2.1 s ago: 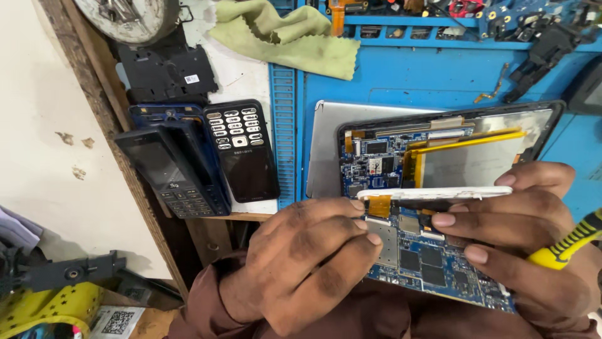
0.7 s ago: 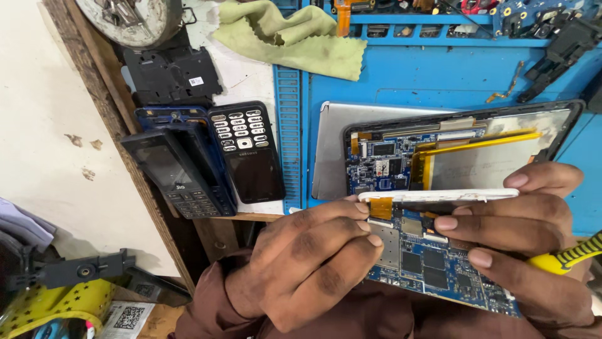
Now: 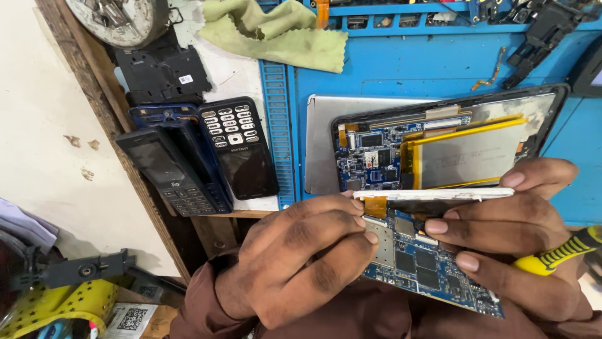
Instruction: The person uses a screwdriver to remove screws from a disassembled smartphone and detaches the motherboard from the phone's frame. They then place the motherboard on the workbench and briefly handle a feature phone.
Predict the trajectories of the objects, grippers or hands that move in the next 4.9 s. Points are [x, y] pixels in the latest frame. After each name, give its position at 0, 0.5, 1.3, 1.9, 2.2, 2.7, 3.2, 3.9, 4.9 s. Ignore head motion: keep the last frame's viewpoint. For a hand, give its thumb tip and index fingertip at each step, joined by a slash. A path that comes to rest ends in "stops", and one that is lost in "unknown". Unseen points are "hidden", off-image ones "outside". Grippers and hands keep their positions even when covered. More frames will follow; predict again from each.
blue motherboard: [425, 264] [426, 252] [421, 239] [457, 261] [480, 285] [454, 255] [464, 251] [450, 254] [471, 250]
white-framed display panel: [433, 198] [434, 178] [421, 154] [421, 154] [421, 154] [416, 169] [431, 178] [432, 173] [420, 158]
yellow and black screwdriver: [560, 254] [555, 219] [546, 281] [580, 272] outside [582, 277] [542, 309] [563, 296] [552, 322]
left hand: [370, 243]/[370, 235] [369, 240]/[369, 229] [366, 251]/[362, 272] [409, 322]/[405, 295] [374, 223]/[362, 209] [369, 146]/[359, 148] [380, 138]/[367, 139] [386, 150]/[371, 154] [419, 251]/[419, 220]
right hand: [425, 286]/[472, 262] [461, 240]/[466, 248] [470, 224]/[454, 248] [484, 252]/[496, 257] [529, 300]/[532, 301] [489, 259]/[502, 263] [505, 273]/[515, 253] [495, 266]/[497, 269] [481, 249]/[488, 276]

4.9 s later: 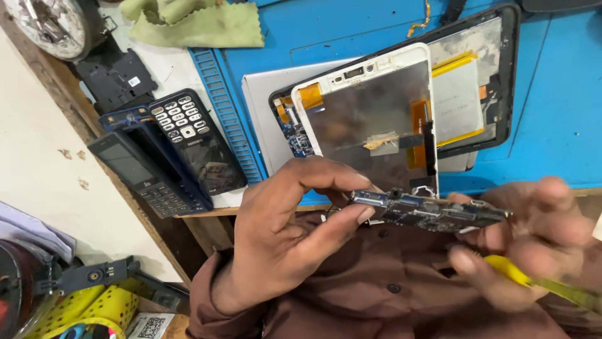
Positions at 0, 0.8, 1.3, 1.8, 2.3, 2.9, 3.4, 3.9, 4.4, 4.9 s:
blue motherboard: [428, 210] [431, 186] [428, 190] [430, 184] [428, 174] [437, 166] [439, 161] [446, 165] [430, 175] [463, 136]
yellow and black screwdriver: [531, 281] [561, 237] [564, 226] [574, 208] [572, 200] outside outside outside outside hidden
left hand: [363, 212]/[357, 181] [370, 215]/[357, 197] [366, 207]/[352, 186] [361, 209]/[358, 165] [365, 200]/[356, 164] [391, 202]/[379, 158] [395, 190]/[385, 153] [394, 183]/[375, 143] [367, 184]/[363, 160] [323, 254]/[304, 223]
right hand: [455, 215]/[461, 239] [487, 186]/[520, 189] [502, 179]/[545, 179] [516, 165]/[558, 154] [510, 160]/[541, 142] [540, 160]/[565, 144] [530, 137]/[557, 134] [532, 147]/[578, 138] [516, 149]/[560, 141] [548, 132]/[538, 107]

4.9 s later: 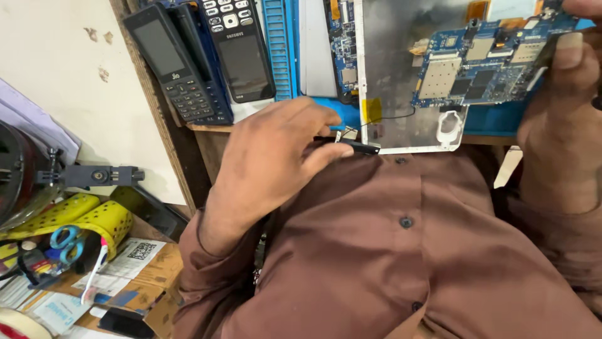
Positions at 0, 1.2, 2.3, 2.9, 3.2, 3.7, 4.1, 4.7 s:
blue motherboard: [489, 64] [463, 63] [451, 64] [392, 78] [312, 43] [303, 30] [510, 95] [573, 93]
yellow and black screwdriver: hidden outside outside [568, 81] [567, 83] [542, 60] [588, 36] outside
small black and white antenna strip: [353, 144] [316, 122] [354, 126] [326, 128] [310, 129] [313, 114] hidden hidden
left hand: [347, 152]/[332, 123] [308, 100]/[310, 74] [394, 141]/[387, 91] [338, 98]/[364, 90] [253, 86]/[282, 63] [247, 76]/[273, 67] [446, 127]/[454, 125] [488, 157]/[494, 76]
right hand: [569, 54]/[563, 35] [534, 56]/[588, 54] [516, 70]/[582, 63] [476, 92]/[527, 85] [487, 87]/[520, 91] [469, 115]/[474, 96] [528, 126]/[553, 99] outside

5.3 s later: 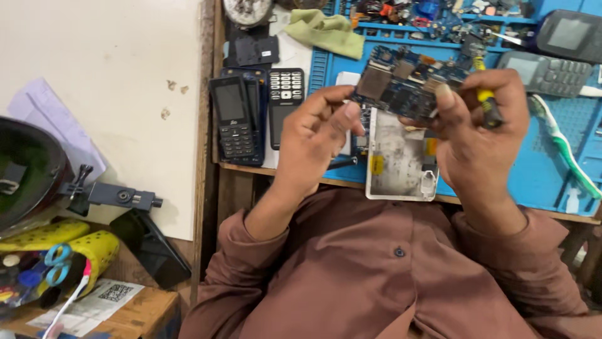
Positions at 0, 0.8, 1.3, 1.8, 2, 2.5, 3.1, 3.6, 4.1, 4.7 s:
blue motherboard: [412, 83] [325, 29] [309, 35] [303, 47] [303, 48] [304, 50] stops
yellow and black screwdriver: [482, 85] [528, 120] [534, 115] [527, 117] [525, 124] [519, 131] [511, 127] [508, 126] [511, 117] [513, 105]
left hand: [349, 107]/[356, 93] [302, 51]/[306, 53] [284, 55]/[289, 61] [283, 72]/[268, 70] [282, 74]/[267, 74] [279, 75]/[270, 79] [283, 82]/[267, 73] [272, 73]/[254, 62] outside outside
right hand: [446, 96]/[463, 96] [501, 126]/[500, 118] [511, 126]/[508, 117] [507, 126]/[502, 120] [504, 128]/[501, 122] [499, 138]/[491, 130] [492, 143]/[486, 132] [489, 136]/[485, 128] [487, 132]/[479, 122] [486, 130]/[478, 113]

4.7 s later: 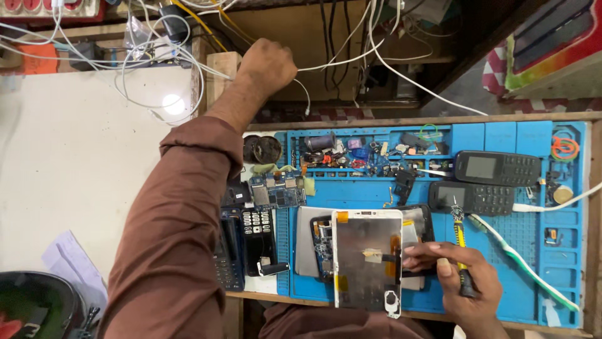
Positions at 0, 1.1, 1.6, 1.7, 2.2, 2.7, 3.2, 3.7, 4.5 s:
white-framed display panel: [368, 261] [368, 261] [368, 261] [368, 261] [368, 261] [368, 261] [368, 261] [368, 261] [390, 261]
yellow and black screwdriver: [461, 243] [454, 258] [461, 272] [460, 272] [479, 305] [480, 300] [493, 275] [492, 282] [477, 284]
white charging cable: [325, 66] [286, 102] [223, 257] [223, 257] [223, 257] hidden hidden hidden hidden
left hand: [280, 70]/[278, 72] [285, 63]/[285, 67] [305, 99]/[300, 89] [321, 133]/[306, 112] [270, 234]/[248, 212] [302, 279]/[291, 265] [360, 306]/[345, 249] [350, 296]/[339, 265] [369, 244]/[355, 219]
right hand: [445, 265]/[435, 249] [441, 265]/[435, 250] [441, 272]/[441, 259] [447, 276]/[442, 259] [459, 297]/[458, 277] [496, 337]/[476, 287] [545, 316]/[490, 269] [495, 299]/[489, 278] [459, 291]/[458, 276]

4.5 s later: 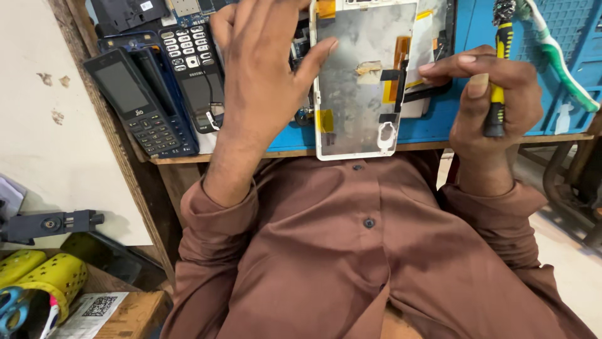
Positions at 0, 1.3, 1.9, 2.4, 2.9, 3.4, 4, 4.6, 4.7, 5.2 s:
white-framed display panel: [362, 75] [53, 145] [64, 160] [93, 148] [194, 139] [245, 127] [354, 121] [436, 89] [431, 96] [389, 93]
yellow and black screwdriver: [499, 66] [499, 74] [314, 119] [247, 112] [287, 19] outside [372, 93] hidden hidden hidden
black Jio feature phone: [134, 104] [134, 104] [134, 104] [134, 104] [134, 104] [134, 104] [134, 104] [141, 98] [142, 99] [122, 111]
small black and white antenna strip: [214, 120] [214, 120] [214, 120] [241, 118] [271, 55] [261, 20] [254, 16] stops
left hand: [338, 42]/outside outside outside outside [71, 99]/[62, 88] [169, 80]/[154, 62] [177, 131]/[114, 96] [162, 123]/[56, 97] [162, 122]/[62, 99] [143, 139]/[90, 139]
right hand: [472, 81]/[467, 63] [484, 71]/[470, 54] [292, 144]/[287, 140] [237, 137]/[234, 139] [263, 62]/[253, 56] [239, 15]/[220, 6] [345, 141]/[362, 121] [484, 100]/[491, 91] [486, 93]/[490, 87] [416, 84]/[420, 72]

